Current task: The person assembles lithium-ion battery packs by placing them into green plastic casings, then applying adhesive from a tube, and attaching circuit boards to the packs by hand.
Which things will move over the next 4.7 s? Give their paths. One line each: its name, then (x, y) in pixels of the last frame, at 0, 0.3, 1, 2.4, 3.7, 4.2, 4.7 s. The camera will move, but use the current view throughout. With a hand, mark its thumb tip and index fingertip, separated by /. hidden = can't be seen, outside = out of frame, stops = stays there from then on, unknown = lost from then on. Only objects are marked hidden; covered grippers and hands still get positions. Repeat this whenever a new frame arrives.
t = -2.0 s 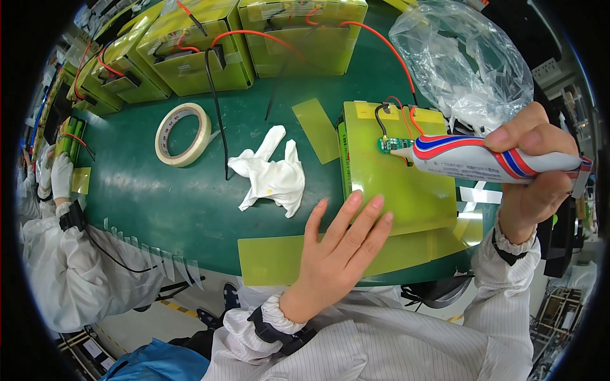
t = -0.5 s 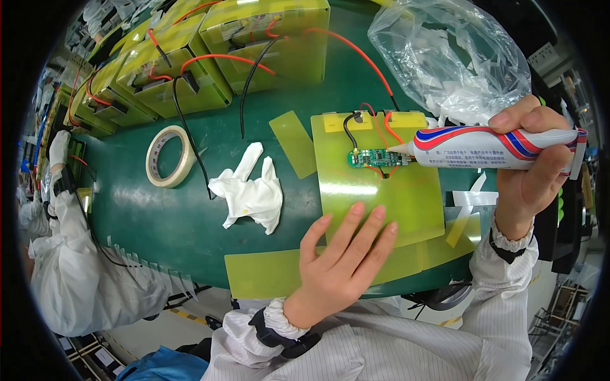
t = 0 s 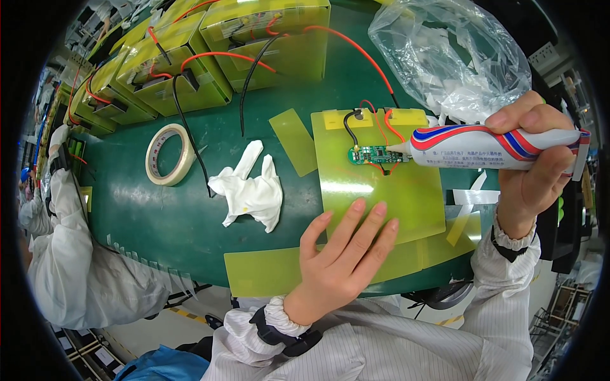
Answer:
white adhesive tube with red and blue stripes: (488, 148) (487, 145) (490, 146) (494, 158) hidden (484, 121) (512, 123)
left hand: (380, 240)/(388, 226) (377, 237)/(388, 224) (380, 238)/(389, 226) (380, 239)/(388, 227) (390, 233)/(395, 213) (382, 237)/(391, 218) (381, 235)/(388, 222)
right hand: (564, 175)/(515, 111) (565, 168)/(514, 105) (564, 178)/(517, 110) (564, 223)/(522, 142) unknown

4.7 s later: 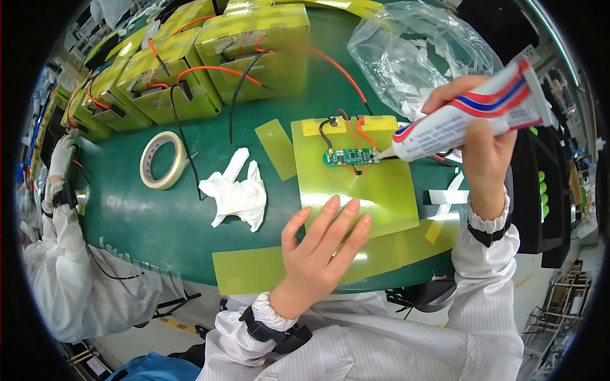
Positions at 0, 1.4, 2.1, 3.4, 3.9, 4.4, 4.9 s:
white adhesive tube with red and blue stripes: (464, 116) (458, 142) (462, 148) (455, 141) (456, 138) (454, 139) (473, 142)
right hand: (479, 125)/(443, 87) (504, 141)/(464, 107) (510, 166)/(470, 116) (491, 145)/(452, 107) (491, 135)/(456, 113) (494, 141)/(450, 114) (517, 163)/(478, 106)

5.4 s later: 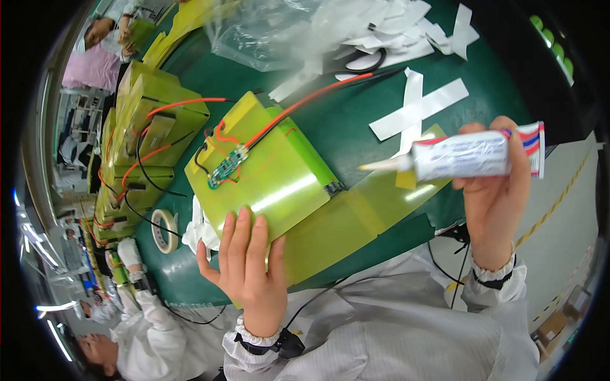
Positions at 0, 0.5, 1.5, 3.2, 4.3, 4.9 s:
white adhesive tube with red and blue stripes: (464, 156) (441, 172) (434, 180) (302, 25) (183, 82) (172, 89)
green battery pack with circuit board: (259, 173) (263, 172) (265, 175) (263, 176) (266, 184) (266, 184)
left hand: (277, 238)/(262, 219) (256, 253)/(249, 229) (266, 260)/(247, 234) (210, 165)/(203, 163) (261, 201)/(231, 155) unknown
right hand: (519, 132)/(491, 120) (489, 159)/(460, 143) (480, 202)/(454, 161) outside/(303, 8) (144, 55)/(190, 44) (135, 61)/(177, 55)

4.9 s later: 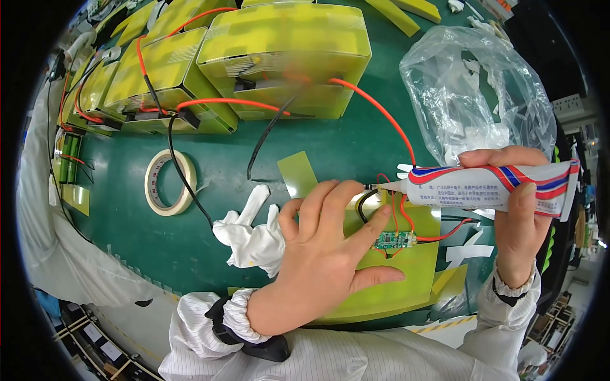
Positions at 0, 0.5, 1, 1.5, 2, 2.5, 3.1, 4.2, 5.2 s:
white adhesive tube with red and blue stripes: (482, 188) (484, 213) (476, 229) (465, 234) (477, 190) (462, 243) (468, 237) (488, 243) (493, 222)
right hand: (533, 185)/(495, 153) (512, 240)/(490, 182) (487, 287)/(485, 216) (466, 305)/(478, 226) (509, 239)/(480, 173) (451, 313)/(469, 251) (465, 303)/(474, 234) (515, 293)/(518, 229) (518, 278)/(507, 213)

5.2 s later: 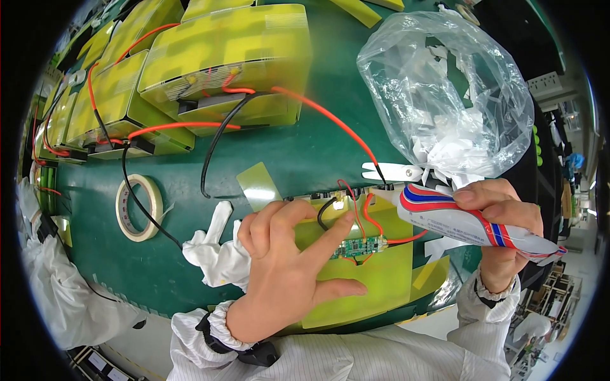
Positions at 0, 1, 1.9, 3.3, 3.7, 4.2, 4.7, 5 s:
white adhesive tube with red and blue stripes: (465, 223) (462, 217) (463, 230) (467, 244) (460, 355) (420, 377) (427, 374) (433, 373)
green battery pack with circuit board: (358, 256) (354, 255) (350, 258) (360, 277) (368, 284) (364, 289) stops
left hand: (357, 290)/(341, 228) (362, 285)/(341, 226) (305, 271)/(263, 205) (325, 310)/(302, 248) (325, 319)/(296, 255) (323, 316)/(290, 256) stops
right hand: (497, 283)/(481, 210) (479, 292)/(475, 210) (466, 295)/(474, 223) (510, 222)/(492, 222) outside/(482, 372) outside outside outside

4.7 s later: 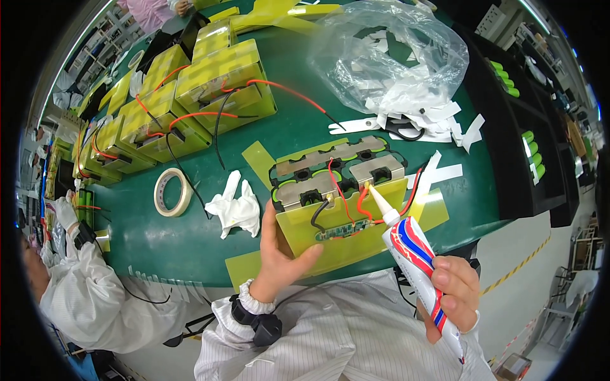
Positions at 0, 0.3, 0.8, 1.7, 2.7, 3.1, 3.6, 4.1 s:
white adhesive tube with red and blue stripes: (421, 271) (427, 266) (437, 274) (436, 274) (439, 149) (411, 144) (401, 139) (412, 113)
green battery pack with circuit board: (337, 200) (338, 200) (344, 204) hidden (351, 207) stops
right hand: (413, 346)/(444, 299) (425, 343)/(450, 291) (442, 365)/(464, 303) (443, 362)/(462, 300) (503, 141)/(456, 105) (469, 167)/(427, 113) (450, 172)/(413, 105) (474, 77)/(430, 71)

